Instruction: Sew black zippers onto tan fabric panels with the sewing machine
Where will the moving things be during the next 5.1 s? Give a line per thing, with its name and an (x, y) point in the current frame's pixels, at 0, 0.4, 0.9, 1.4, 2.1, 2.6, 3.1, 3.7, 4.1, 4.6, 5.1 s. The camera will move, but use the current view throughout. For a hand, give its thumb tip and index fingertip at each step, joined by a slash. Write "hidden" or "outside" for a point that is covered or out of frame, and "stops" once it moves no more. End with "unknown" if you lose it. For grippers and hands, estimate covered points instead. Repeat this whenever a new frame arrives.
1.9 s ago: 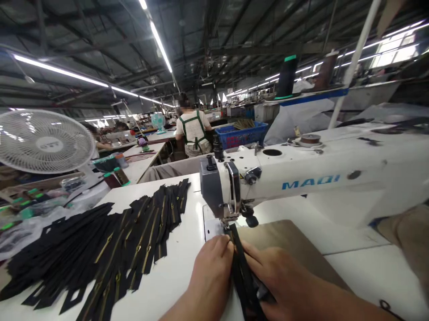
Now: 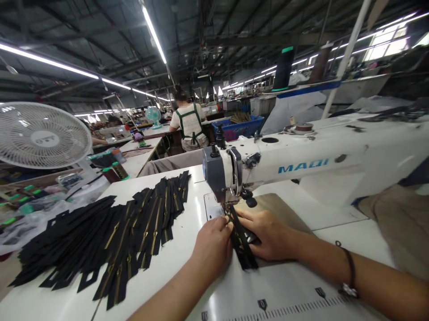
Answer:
black zipper with gold teeth: (240, 237) (239, 238) (239, 236) (237, 235) (235, 224) (235, 221) (233, 215) (237, 218) (236, 215) (233, 215) (234, 218)
tan fabric panel: (269, 217) (274, 229) (276, 231) (276, 231) (270, 218) (269, 213) (270, 204) (274, 203) (269, 202) (266, 210) (267, 211)
metal thread snips: (249, 237) (280, 304) (281, 305) outside (269, 282) (263, 275) hidden hidden hidden (261, 265) (261, 265)
left hand: (230, 236)/(237, 228) (234, 250)/(236, 231) (231, 246)/(237, 230) (232, 251)/(241, 244) (230, 233)/(238, 231) (227, 236)/(234, 230) (228, 235)/(238, 223) (230, 232)/(239, 224) (232, 234)/(238, 227) (232, 231)/(235, 229) (235, 240)/(242, 237)
right hand: (244, 246)/(228, 223) (269, 285)/(247, 261) (270, 286)/(246, 265) (268, 298)/(243, 267) (255, 262)/(236, 247) (252, 259)/(232, 242) (241, 212)/(242, 217) (237, 212)/(236, 214) (237, 201)/(241, 204) (257, 252)/(240, 243) (258, 253)/(244, 250)

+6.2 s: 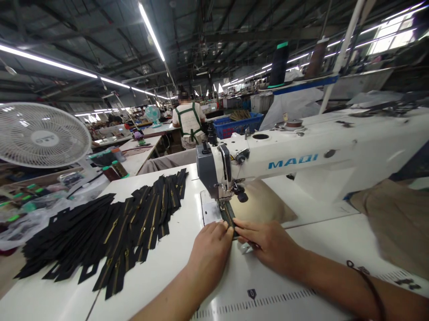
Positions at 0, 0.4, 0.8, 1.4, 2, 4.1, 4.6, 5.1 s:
black zipper with gold teeth: (226, 210) (227, 211) (225, 207) (224, 207) (223, 207) (252, 207) (254, 210) (262, 237)
tan fabric panel: (260, 203) (259, 202) (258, 197) (257, 194) (257, 194) (262, 237) (267, 251) (274, 297)
metal thread snips: (247, 246) (242, 241) (236, 224) (234, 220) (234, 220) hidden hidden hidden
left hand: (232, 239)/(236, 233) (231, 234)/(232, 237) (224, 218)/(224, 222) (222, 213)/(224, 216) (220, 212)/(223, 215) (231, 229)/(230, 211) (232, 229)/(230, 211) (231, 248)/(236, 237)
right hand: (244, 236)/(232, 232) (240, 232)/(233, 233) (234, 217)/(227, 218) (233, 213)/(227, 215) (232, 212)/(227, 214) unknown

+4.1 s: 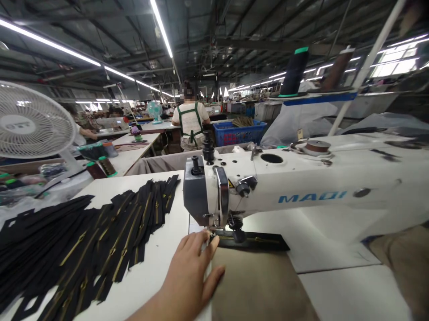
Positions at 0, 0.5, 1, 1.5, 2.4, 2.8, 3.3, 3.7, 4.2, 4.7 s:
black zipper with gold teeth: (248, 240) (251, 244) (258, 290) (246, 257) (236, 252) (263, 232) (244, 250) (246, 246) (249, 247) (247, 243)
tan fabric panel: (258, 285) (263, 309) outside outside (257, 319) (264, 216) (242, 231) (251, 226) (252, 227) (251, 224)
metal thread snips: hidden hidden hidden (244, 247) (241, 255) (249, 254) (231, 261) (235, 273) (236, 274) (237, 268)
left hand: (220, 267)/(221, 240) (221, 266)/(221, 240) (217, 300)/(225, 283) (220, 270)/(217, 257) (210, 283)/(213, 269) (271, 289)/(268, 271) (200, 264)/(211, 255) (207, 266)/(216, 252) (211, 255)/(215, 244) (201, 252)/(203, 244)

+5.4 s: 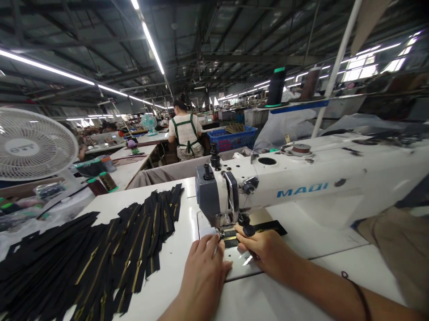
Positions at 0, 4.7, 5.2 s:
left hand: (225, 261)/(227, 244) (232, 260)/(231, 247) (234, 256)/(232, 246)
right hand: (243, 243)/(236, 244) (232, 232)/(232, 239) (231, 235)/(236, 238)

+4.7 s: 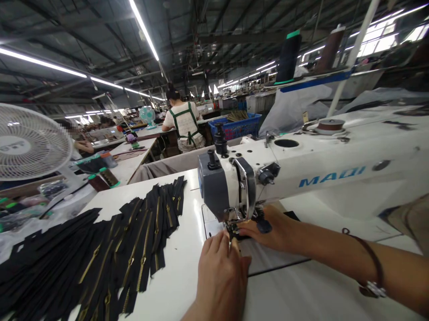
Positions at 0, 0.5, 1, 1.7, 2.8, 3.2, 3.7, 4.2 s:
black zipper with gold teeth: (263, 224) (266, 224) (267, 225) (269, 222) (263, 219) (258, 225) (260, 224) (275, 256)
tan fabric panel: (268, 208) (272, 205) (277, 207) (274, 205) (271, 200) (269, 199) (269, 200) (289, 216)

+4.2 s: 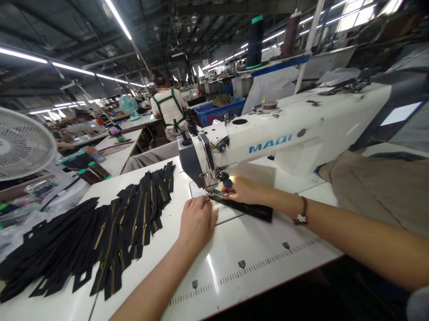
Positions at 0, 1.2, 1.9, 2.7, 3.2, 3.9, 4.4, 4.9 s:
black zipper with gold teeth: (241, 207) (225, 219) (222, 217) (219, 217) (222, 218) (218, 208) (217, 198) (217, 200)
tan fabric panel: (251, 178) (258, 202) (257, 209) (260, 204) (260, 206) (251, 193) (249, 183) (250, 182)
metal thread snips: hidden (223, 208) (241, 247) (240, 232) (240, 237) (230, 220) (222, 200) (223, 202)
left hand: (216, 210)/(215, 205) (216, 209)/(217, 203) (217, 251)/(231, 239) (221, 230)/(225, 230) (224, 243)/(223, 225) (219, 222)/(221, 210) (214, 211)/(218, 203) (214, 213)/(217, 206)
right hand: (223, 196)/(223, 197) (224, 207)/(217, 204) (238, 240)/(231, 241) (237, 231)/(229, 236) (235, 231)/(223, 216) (227, 212)/(217, 206) (219, 198)/(216, 199) (219, 197)/(218, 199)

